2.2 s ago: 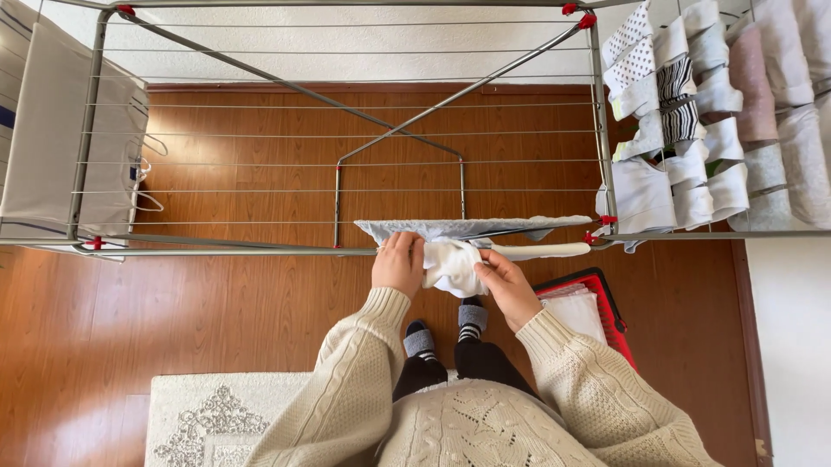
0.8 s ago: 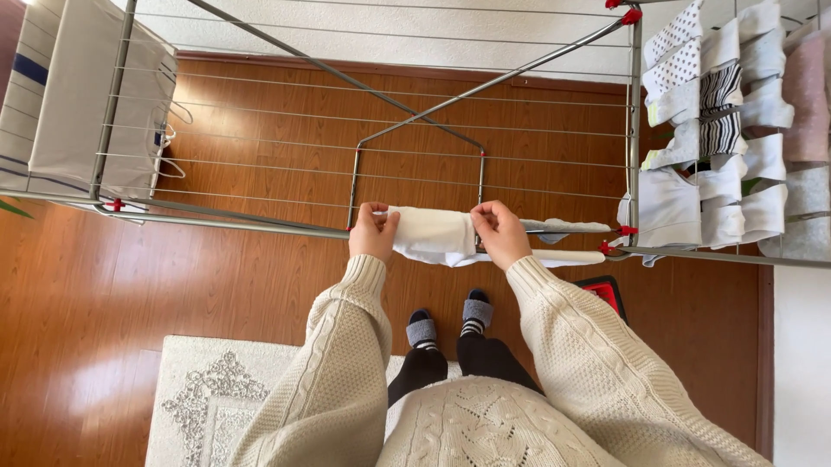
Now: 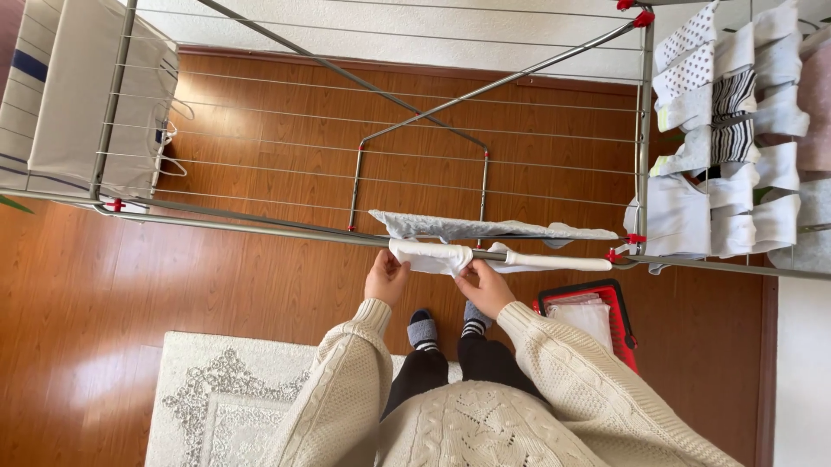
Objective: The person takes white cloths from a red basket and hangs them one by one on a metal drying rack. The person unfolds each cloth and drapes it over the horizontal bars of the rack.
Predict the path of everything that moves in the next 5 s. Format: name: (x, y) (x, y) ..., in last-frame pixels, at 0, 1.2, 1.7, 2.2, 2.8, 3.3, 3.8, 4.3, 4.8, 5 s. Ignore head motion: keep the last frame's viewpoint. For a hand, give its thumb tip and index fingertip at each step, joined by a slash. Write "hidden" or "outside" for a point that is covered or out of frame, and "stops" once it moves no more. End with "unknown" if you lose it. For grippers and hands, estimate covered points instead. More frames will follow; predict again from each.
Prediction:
left hand: (409, 265)/(399, 265) (391, 231)/(384, 234) (394, 257)/(387, 253) (392, 251)/(384, 255) (398, 256)/(398, 240) (392, 252)/(386, 241) (382, 243)/(379, 238) (396, 247)/(396, 238) (444, 267)/(454, 252) (466, 284)/(483, 275)
right hand: (454, 281)/(462, 272) (510, 256)/(509, 250) (462, 274)/(473, 252) (483, 263)/(490, 260) (565, 272)/(563, 254) (578, 269)/(579, 258) (588, 274)/(586, 255) (591, 299)/(590, 278) (594, 351)/(595, 334) (608, 370)/(609, 357)

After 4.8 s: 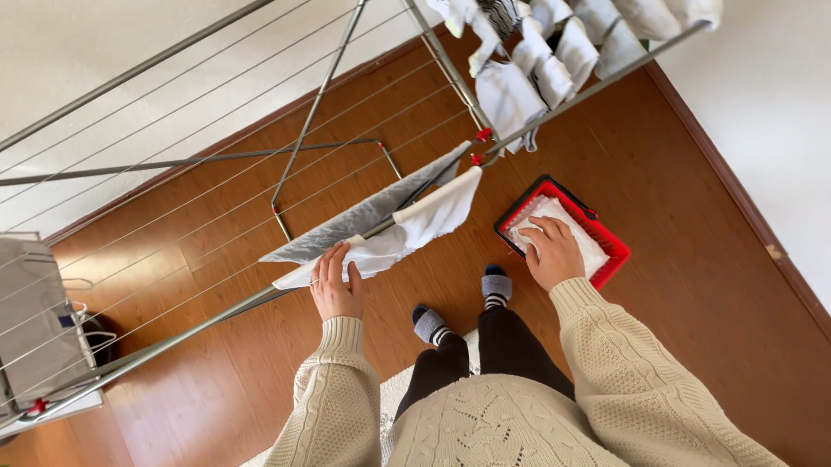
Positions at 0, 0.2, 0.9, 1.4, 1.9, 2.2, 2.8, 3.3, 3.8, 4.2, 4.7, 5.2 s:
white cloth garment: (571, 239) (571, 239) (571, 239) (571, 239) (571, 239) (571, 239) (571, 235) (579, 223) (616, 230) (611, 257) (627, 245) (571, 221)
left hand: (352, 264)/(349, 246) (378, 265)/(384, 248) (554, 250)/(564, 247) (584, 254)/(589, 254) (565, 257)/(572, 258) (560, 263)/(566, 265) (547, 272)/(553, 274) (549, 267)/(554, 270) (573, 233)/(578, 249) (582, 238)/(583, 248) (578, 218)/(565, 236) (566, 252)/(564, 272)
right hand: (528, 246)/(519, 232) (551, 253)/(545, 242) (670, 278)/(666, 268) (655, 296)/(654, 290) (599, 288)/(597, 287) (591, 275)/(588, 274) (587, 259)/(591, 267) (587, 250)/(589, 242) (614, 264)/(613, 258) (658, 275)/(656, 268) (683, 285)/(685, 280) (635, 263)/(629, 259)

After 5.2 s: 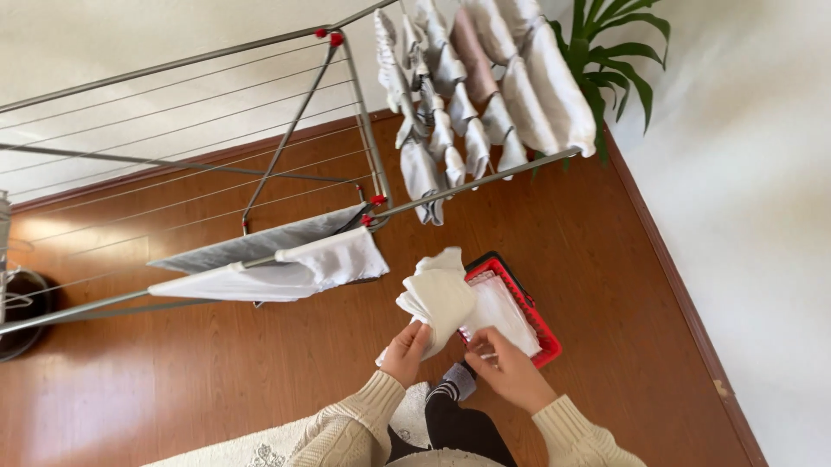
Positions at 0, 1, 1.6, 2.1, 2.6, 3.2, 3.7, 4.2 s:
white cloth garment: (438, 298) (284, 448) (239, 455) (170, 450) (158, 418) (119, 379) (102, 379) (44, 427)
left hand: (426, 328)/(419, 347) (249, 457)/(254, 466) outside outside outside (17, 456)/(37, 445) (66, 438)/(74, 434) outside/(52, 401)
right hand: (467, 355)/(471, 349) (287, 442)/(288, 440) (292, 433)/(299, 421) outside/(192, 433) (187, 375)/(196, 375) (97, 329)/(95, 319) outside outside

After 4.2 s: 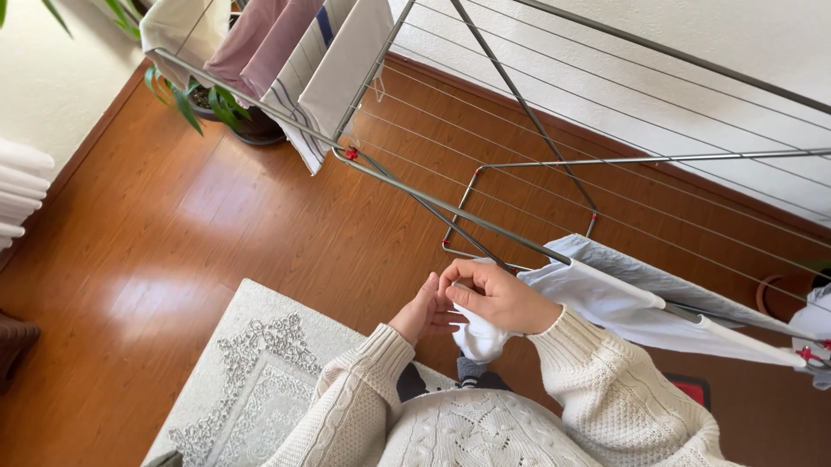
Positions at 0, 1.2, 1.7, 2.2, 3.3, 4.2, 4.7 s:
white cloth garment: (480, 331) (488, 340) (485, 321) (414, 270) (449, 269) (486, 221) (477, 232)
left hand: (431, 269)/(469, 301) (403, 263)/(438, 279) (373, 230)/(382, 233) (392, 243)/(398, 230) (414, 248)/(428, 251) (450, 231)/(449, 212) (457, 258)/(447, 252)
right hand: (443, 287)/(440, 291) (564, 377)/(535, 395) (640, 374)/(614, 396) (460, 303)/(462, 298) (493, 259)/(486, 251) (544, 246)/(535, 244) (509, 257)/(511, 252)

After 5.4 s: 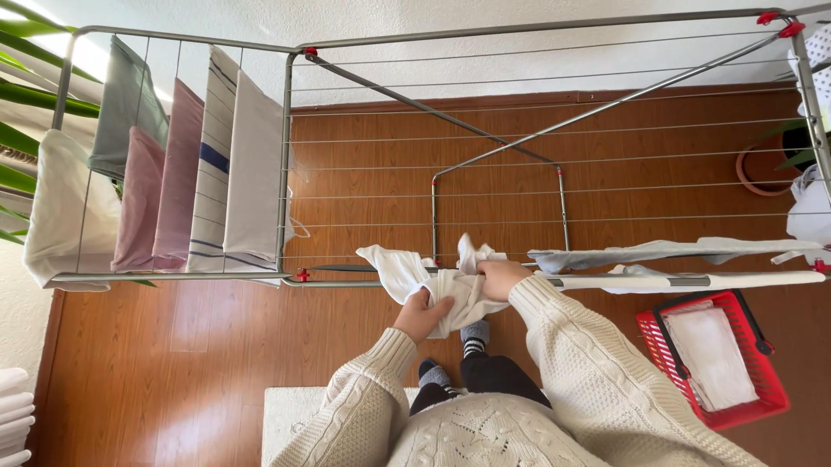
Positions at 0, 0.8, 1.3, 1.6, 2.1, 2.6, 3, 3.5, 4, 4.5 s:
white cloth garment: (444, 285) (460, 284) (447, 287) (440, 282) (445, 284) (464, 272) (462, 282) (463, 275) (420, 271) (379, 289)
left hand: (456, 301)/(446, 298) (460, 299)/(456, 300) (458, 298)/(451, 304) (455, 291)/(449, 296) (443, 284)/(436, 280) (445, 263)/(435, 268) (475, 303)/(464, 306) (454, 279)/(442, 299) (392, 299)/(389, 246) (377, 287)/(368, 262)
right hand: (485, 283)/(475, 277) (503, 278)/(494, 271) (479, 261)/(490, 276) (512, 276)/(504, 281) (487, 299)/(484, 297) (534, 269)/(533, 265) (530, 273)/(529, 264) (541, 258)/(546, 252) (504, 282)/(496, 275) (397, 308)/(401, 305)

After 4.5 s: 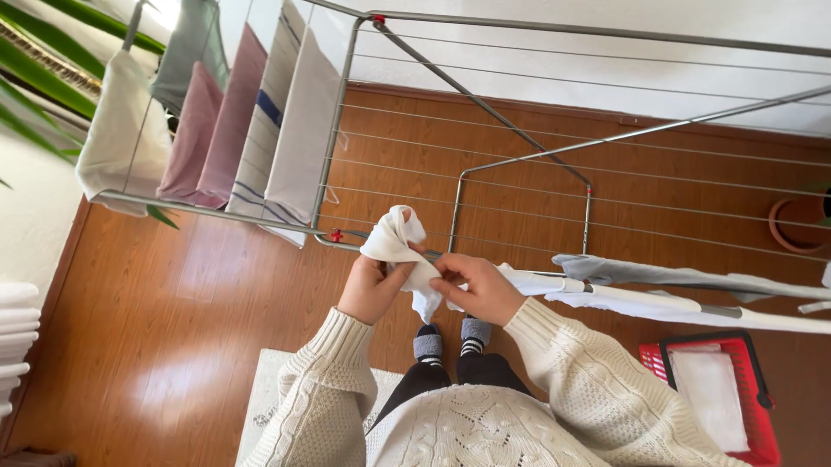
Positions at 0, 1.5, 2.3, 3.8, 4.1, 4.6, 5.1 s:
white cloth garment: (415, 262) (413, 271) (444, 282) (426, 260) (432, 260) (437, 264) (438, 271)
left hand: (415, 260)/(409, 235) (374, 257)/(371, 239) (422, 249)/(412, 240) (386, 242)/(375, 236) (376, 239)/(372, 242) (389, 270)/(382, 264) (380, 279)/(375, 280)
right hand: (431, 284)/(434, 282) (453, 285)/(433, 275) (460, 286)/(449, 270) (453, 254)/(446, 240) (466, 275)/(452, 275) (436, 290)/(453, 278) (442, 294)/(453, 281)

